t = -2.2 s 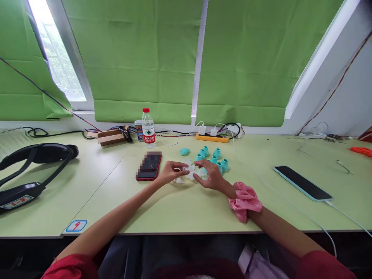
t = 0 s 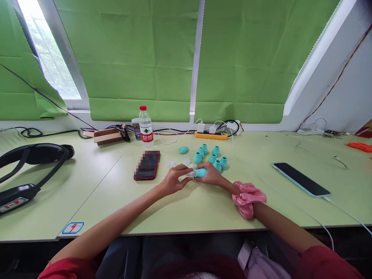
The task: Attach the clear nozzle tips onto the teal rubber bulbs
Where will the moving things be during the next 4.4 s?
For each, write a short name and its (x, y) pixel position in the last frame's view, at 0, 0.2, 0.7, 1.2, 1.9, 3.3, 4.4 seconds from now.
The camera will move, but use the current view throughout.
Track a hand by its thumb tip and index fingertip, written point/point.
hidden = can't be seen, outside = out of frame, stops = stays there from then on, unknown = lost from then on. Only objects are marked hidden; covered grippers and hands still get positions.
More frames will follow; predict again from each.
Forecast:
teal rubber bulb: (201, 173) (201, 173) (201, 174) (202, 174) (202, 174) (210, 190) (198, 175)
clear nozzle tip with collar: (191, 174) (192, 175) (194, 175) (195, 176) (196, 176) (204, 198) (191, 171)
clear conical cap: hidden hidden hidden hidden hidden (174, 169) (185, 167)
left hand: (192, 178)/(196, 172) (192, 178)/(197, 173) (191, 180)/(198, 174) (190, 181)/(199, 176) (189, 184)/(199, 179) (180, 169)/(183, 168) (184, 165)/(185, 164)
right hand: (194, 178)/(194, 176) (194, 180)/(194, 176) (196, 182)/(196, 178) (197, 183)/(196, 179) (197, 184)/(198, 181) (212, 204)/(209, 203) (191, 176)/(193, 179)

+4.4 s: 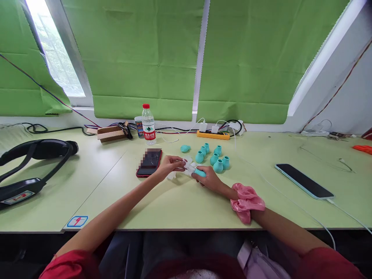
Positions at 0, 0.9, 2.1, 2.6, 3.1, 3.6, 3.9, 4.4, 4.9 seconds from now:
teal rubber bulb: (200, 174) (201, 180) (232, 154) stops
clear nozzle tip with collar: (193, 170) (191, 171) (233, 146) stops
clear conical cap: (187, 165) (188, 164) (234, 141) (235, 142) stops
left hand: (186, 163)/(187, 162) (186, 163)/(190, 164) (180, 172)/(172, 170) (180, 170)/(177, 172) (180, 171)/(185, 167) (182, 176)/(185, 176) (184, 178)/(183, 175) (188, 177)/(186, 178) (186, 177)/(188, 178)
right hand: (192, 174)/(195, 177) (194, 170)/(193, 178) (230, 150)/(232, 148) (228, 145)/(235, 138) (194, 180)/(188, 171) (200, 179)/(195, 171) (197, 181)/(191, 172) (195, 177)/(190, 169) (206, 178)/(204, 172)

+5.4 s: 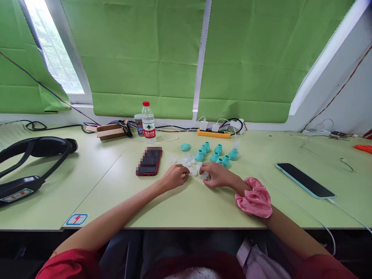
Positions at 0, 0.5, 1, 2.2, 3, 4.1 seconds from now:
clear nozzle tip with collar: (205, 176) (195, 173) (194, 170) (196, 169) (195, 170) (194, 175)
left hand: (187, 176)/(190, 175) (190, 173)/(193, 171) (189, 169)/(191, 166) (191, 172)/(195, 170) (190, 168)/(193, 166) (191, 172)/(194, 176)
right hand: (206, 180)/(202, 176) (194, 168)/(192, 166) (191, 175)/(189, 167) (193, 173)/(192, 168) (193, 173)/(193, 167) (192, 179)/(192, 174)

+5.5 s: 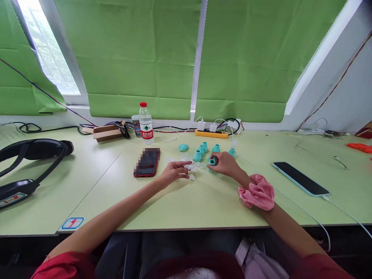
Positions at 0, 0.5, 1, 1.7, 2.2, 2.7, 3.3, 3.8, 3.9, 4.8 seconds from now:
teal rubber bulb: (213, 162) (207, 168) stops
clear nozzle tip with collar: (189, 167) (191, 169) (194, 172) (194, 175) (194, 176) (194, 176) (194, 173) stops
left hand: (189, 169)/(192, 163) (190, 171)/(194, 166) (192, 173)/(194, 170) (189, 174)/(190, 175) (189, 176)/(191, 177) (190, 176)/(190, 178) (186, 170)/(185, 172) (189, 173)/(190, 171) (189, 173)/(191, 170) (191, 174)/(193, 173)
right hand: (210, 165)/(212, 162) (202, 168)/(204, 161) (194, 176)/(194, 172) (193, 177)/(193, 174) (192, 179)/(192, 176) (193, 179)/(192, 176) (192, 176)/(193, 173) (192, 177)/(191, 172) (192, 177)/(191, 172) (193, 174)/(192, 169)

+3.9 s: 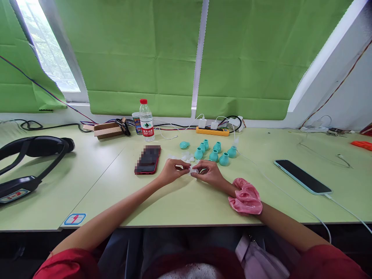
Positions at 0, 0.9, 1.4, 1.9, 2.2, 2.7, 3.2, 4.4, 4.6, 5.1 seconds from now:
teal rubber bulb: (210, 163) (210, 163) (210, 163) (210, 163) (207, 166) (205, 165) (203, 168) (203, 174) (204, 174) (203, 164)
clear nozzle tip with collar: (194, 171) (195, 169) (193, 170) (191, 166) (191, 165) (191, 164) (191, 165) (194, 176) (196, 176) (198, 158)
left hand: (190, 170)/(191, 167) (192, 172)/(194, 170) (191, 170)/(193, 170) (188, 165)/(191, 162) (187, 164)/(191, 161) (185, 161)/(191, 159) (187, 163)/(191, 161) (195, 180)/(196, 178) (196, 180)/(198, 180) (186, 167)/(190, 159)
right hand: (192, 174)/(192, 170) (193, 172)/(193, 166) (193, 174)/(192, 167) (206, 161)/(208, 157) (205, 170)/(213, 167) (203, 172)/(202, 165) (202, 173)/(199, 166) (201, 182)/(205, 180) (201, 183)/(204, 180) (196, 168)/(197, 164)

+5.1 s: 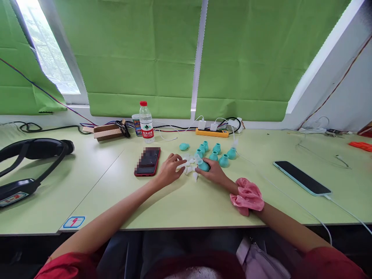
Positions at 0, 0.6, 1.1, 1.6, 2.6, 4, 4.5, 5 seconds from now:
teal rubber bulb: (203, 166) (204, 169) (205, 169) (205, 171) (207, 174) (230, 156) stops
clear nozzle tip with collar: (198, 160) (195, 166) (196, 168) (195, 169) (196, 171) (233, 147) stops
clear conical cap: hidden (187, 172) (189, 166) (191, 167) (192, 170) (235, 144) stops
left hand: (186, 168)/(190, 161) (187, 175)/(190, 172) (189, 169)/(187, 164) (189, 166)/(191, 165) (190, 169)/(193, 168) (186, 174)/(186, 168) (189, 177)/(188, 172) (188, 174)/(189, 171)
right hand: (196, 170)/(197, 166) (199, 172)/(198, 169) (200, 173)/(200, 172) (197, 174)/(196, 168) (198, 173)/(196, 175) (233, 145)/(231, 145) (226, 147)/(230, 141) (196, 171)/(193, 167)

